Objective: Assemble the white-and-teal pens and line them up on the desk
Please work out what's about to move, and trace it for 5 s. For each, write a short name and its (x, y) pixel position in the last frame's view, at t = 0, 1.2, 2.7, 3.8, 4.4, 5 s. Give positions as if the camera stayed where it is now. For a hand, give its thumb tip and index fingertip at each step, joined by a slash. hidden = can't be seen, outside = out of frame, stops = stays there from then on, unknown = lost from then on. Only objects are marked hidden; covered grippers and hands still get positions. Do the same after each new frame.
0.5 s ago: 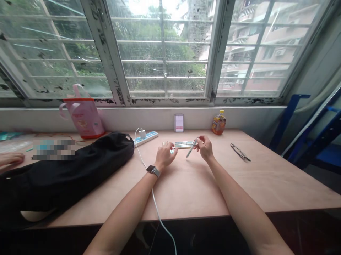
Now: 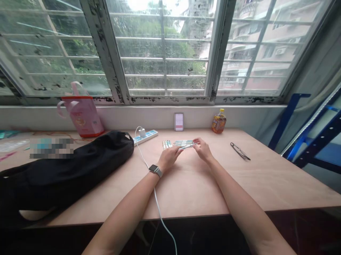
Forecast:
white-and-teal pen: (187, 147) (181, 151) (182, 152) (182, 153) (183, 152) (187, 154)
right hand: (193, 144)/(192, 142) (183, 154)/(184, 154) (184, 152)/(185, 155) (185, 154)/(185, 153) (188, 154)/(187, 153) (188, 153)/(187, 153)

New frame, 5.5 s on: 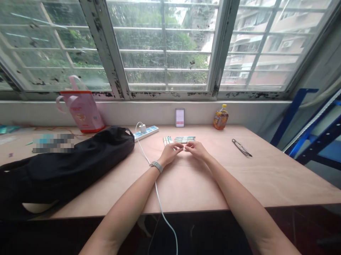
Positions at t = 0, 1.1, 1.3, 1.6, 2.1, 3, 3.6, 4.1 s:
right hand: (186, 146)/(185, 149) (188, 145)/(187, 148) (187, 146)/(186, 148) (185, 147)/(184, 149) (183, 148)/(183, 150) (192, 151)/(191, 150) (191, 149)/(190, 149) (189, 149)/(188, 150)

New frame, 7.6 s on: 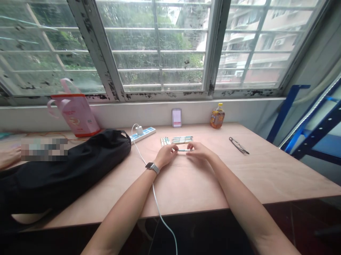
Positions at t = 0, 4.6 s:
white-and-teal pen: (183, 151) (158, 150)
left hand: (176, 150)/(178, 151) (157, 144)/(155, 144)
right hand: (188, 152)/(188, 151) (190, 141)/(184, 140)

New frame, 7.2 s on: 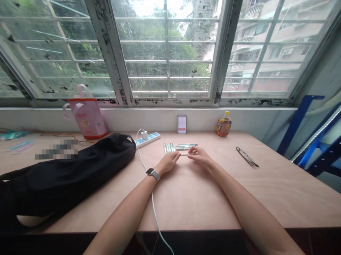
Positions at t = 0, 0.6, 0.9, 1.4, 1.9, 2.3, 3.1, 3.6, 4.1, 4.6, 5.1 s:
white-and-teal pen: (184, 155) (184, 156) (183, 156) (184, 156) (185, 156) (184, 156) (187, 156) (197, 155) (196, 154) (200, 153) (200, 153)
left hand: (181, 153)/(177, 160) (180, 154)/(178, 162) (180, 153)/(177, 161) (180, 154)/(178, 162) (180, 154)/(178, 162) (180, 156)/(179, 162) (183, 157)/(182, 160) (177, 152)/(178, 154) (179, 155)/(180, 156) (184, 155)/(183, 159) (180, 153)/(180, 153)

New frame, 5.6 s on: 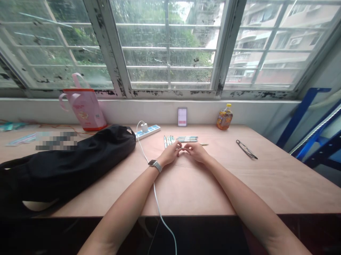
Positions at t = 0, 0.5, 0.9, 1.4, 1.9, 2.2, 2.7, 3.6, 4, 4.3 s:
white-and-teal pen: (201, 145) (201, 145) (197, 145) (194, 146) (190, 147) (186, 147) (185, 147) (185, 151) stops
right hand: (185, 148)/(183, 151) (185, 150)/(183, 152) (192, 146)/(189, 145) (195, 145)/(193, 146) (193, 146)/(191, 147) (191, 146)/(189, 147) (190, 149)/(188, 146) (191, 152)/(190, 151) stops

